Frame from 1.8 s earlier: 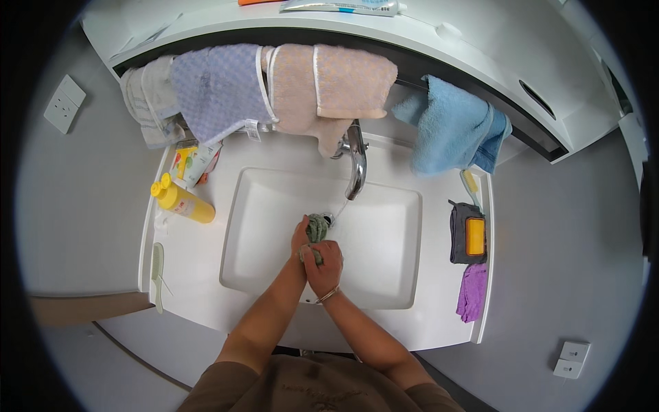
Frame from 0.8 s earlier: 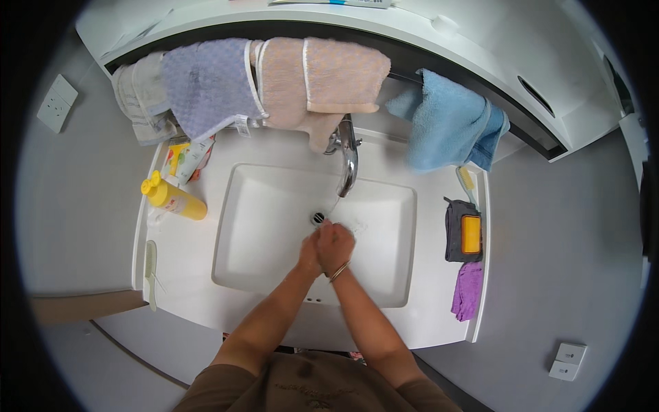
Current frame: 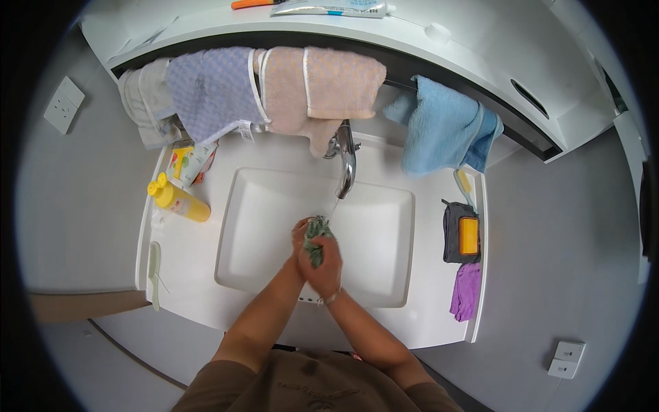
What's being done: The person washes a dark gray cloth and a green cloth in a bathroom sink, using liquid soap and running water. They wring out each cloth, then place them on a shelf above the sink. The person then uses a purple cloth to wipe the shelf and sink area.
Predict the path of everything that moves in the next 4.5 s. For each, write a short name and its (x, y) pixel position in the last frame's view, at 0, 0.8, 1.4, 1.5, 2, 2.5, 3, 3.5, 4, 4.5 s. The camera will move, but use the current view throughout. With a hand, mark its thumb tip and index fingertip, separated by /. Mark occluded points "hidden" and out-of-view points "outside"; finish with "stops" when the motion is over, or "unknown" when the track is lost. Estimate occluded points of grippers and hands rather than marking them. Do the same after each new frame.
green cloth: (316, 237) (310, 242) (308, 245) (305, 245) (326, 272) (323, 251) (348, 246) (336, 246) (331, 240) (331, 246)
left hand: (311, 220)/(321, 224) (293, 224)/(303, 220) (289, 225)/(297, 215) (296, 230)/(302, 223) (328, 236)/(339, 239) (315, 232)/(322, 229) (308, 260)/(316, 244) (324, 236)/(332, 235) (305, 232)/(318, 234) (324, 231)/(332, 234)
right hand: (315, 244)/(322, 235) (335, 247)/(334, 251) (335, 235)/(334, 222) (310, 247)/(310, 240) (332, 220)/(333, 226) (334, 219)/(337, 236) (369, 239)/(363, 229) (344, 228)/(348, 227) (356, 222)/(355, 219) (334, 227)/(338, 231)

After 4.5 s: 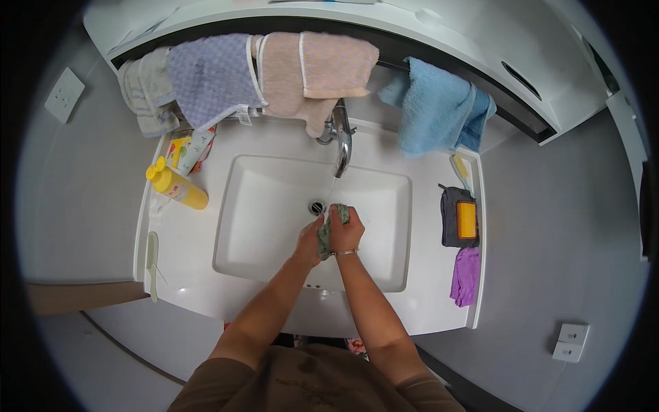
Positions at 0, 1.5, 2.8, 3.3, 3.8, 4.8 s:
green cloth: (326, 233) (309, 224) (304, 238) (301, 231) (315, 237) (313, 244)
left hand: (318, 219)/(327, 221) (286, 209)/(302, 204) (290, 214)/(304, 220) (308, 225)/(321, 224) (310, 234)/(322, 234) (282, 234)/(304, 230)
right hand: (329, 212)/(333, 217) (326, 237)/(333, 238) (316, 239)/(316, 234) (324, 218)/(327, 227) (334, 221)/(333, 222) (333, 235)/(333, 214)

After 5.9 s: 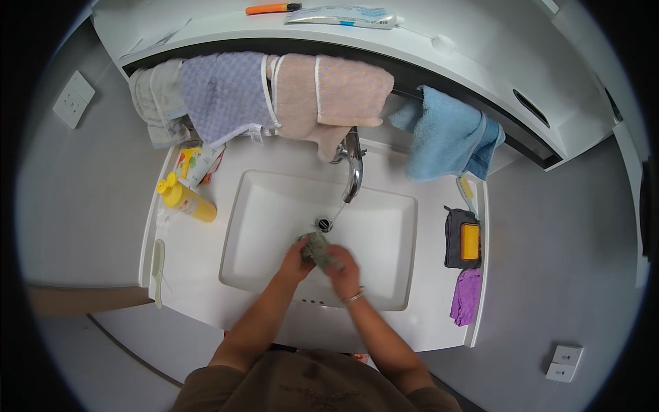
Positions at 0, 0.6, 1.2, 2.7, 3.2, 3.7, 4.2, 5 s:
green cloth: (319, 250) (329, 262) (324, 260) (326, 256) (305, 264) (331, 255) (317, 246) (318, 252)
left hand: (310, 242)/(315, 240) (324, 240)/(329, 244) (323, 253)/(327, 247) (318, 235)/(332, 238) (304, 231)/(311, 239) (322, 230)/(332, 236) (305, 230)/(306, 230) (313, 232)/(317, 232)
right hand: (331, 263)/(331, 251) (332, 231)/(338, 242) (337, 251)/(338, 243) (321, 242)/(330, 239) (319, 245)/(318, 249) (351, 219)/(341, 229) (324, 240)/(325, 233) (336, 263)/(337, 249)

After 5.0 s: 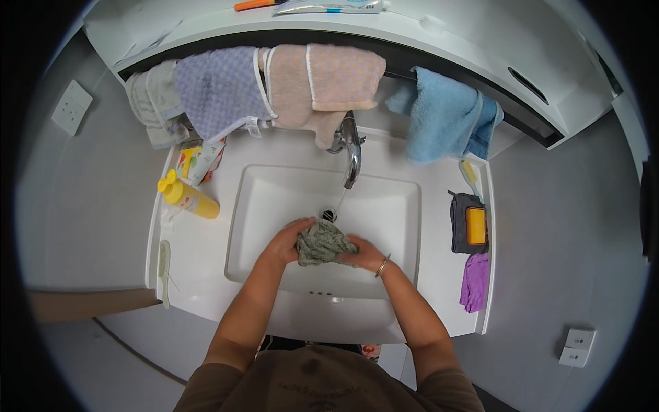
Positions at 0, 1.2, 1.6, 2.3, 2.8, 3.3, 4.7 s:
green cloth: (322, 243) (326, 219) (326, 220) (320, 223) (331, 228) (333, 222) (335, 232)
left hand: (316, 222)/(321, 223) (308, 209)/(321, 210) (297, 190)/(306, 182) (309, 211)/(317, 211) (318, 212)/(329, 212) (314, 198)/(324, 197) (322, 207)/(336, 211)
right hand: (341, 253)/(342, 239) (319, 227)/(327, 229) (347, 233)/(338, 230) (326, 224)/(331, 220) (347, 202)/(345, 216) (349, 230)/(352, 236) (348, 223)/(347, 212)

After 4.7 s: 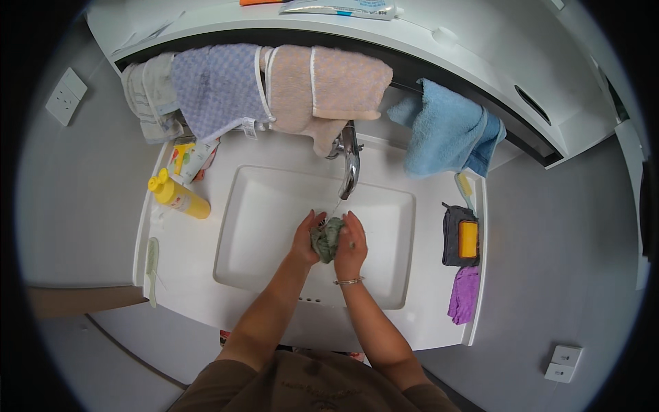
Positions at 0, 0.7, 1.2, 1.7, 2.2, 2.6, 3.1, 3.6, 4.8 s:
green cloth: (326, 239) (326, 229) (322, 228) (324, 221) (321, 218) (323, 220) (324, 220) (336, 227) (323, 225)
left hand: (315, 212)/(328, 217) (309, 214)/(321, 214) (311, 203)/(321, 213) (301, 221)/(312, 226) (307, 200)/(313, 208) (307, 204)/(311, 201) (309, 204)/(317, 201) (322, 209)/(323, 203) (314, 207)/(315, 203)
right hand: (341, 231)/(340, 220) (355, 204)/(345, 197) (330, 208)/(332, 215) (353, 198)/(344, 191) (331, 212)/(334, 214) (341, 202)/(338, 198) (342, 216)/(341, 208) (351, 207)/(346, 206) (335, 218)/(333, 213)

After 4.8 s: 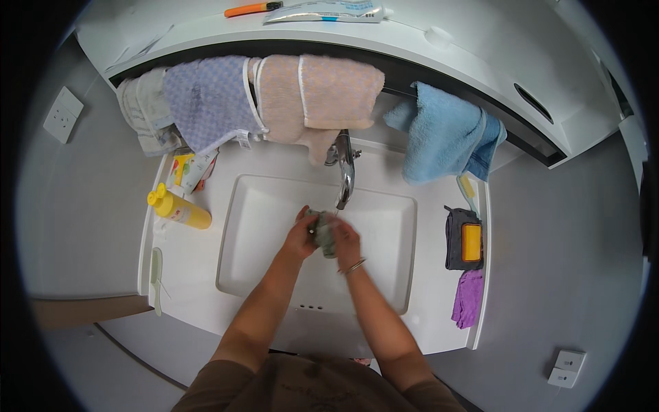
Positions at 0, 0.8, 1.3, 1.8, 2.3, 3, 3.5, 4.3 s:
green cloth: (324, 233) (319, 218) (310, 214) (317, 225) (322, 237) (324, 228) (340, 248) (320, 230)
left hand: (315, 215)/(316, 210) (313, 212)/(320, 213) (305, 210)/(314, 209) (314, 221)/(315, 218) (314, 217)/(324, 219) (312, 218)/(324, 222) (324, 224)/(339, 223) (311, 209)/(316, 211)
right hand: (336, 225)/(334, 221) (326, 222)/(329, 232) (323, 220)/(325, 223) (315, 231)/(315, 234) (326, 213)/(328, 218) (329, 241)/(333, 244) (352, 232)/(345, 237) (323, 233)/(328, 220)

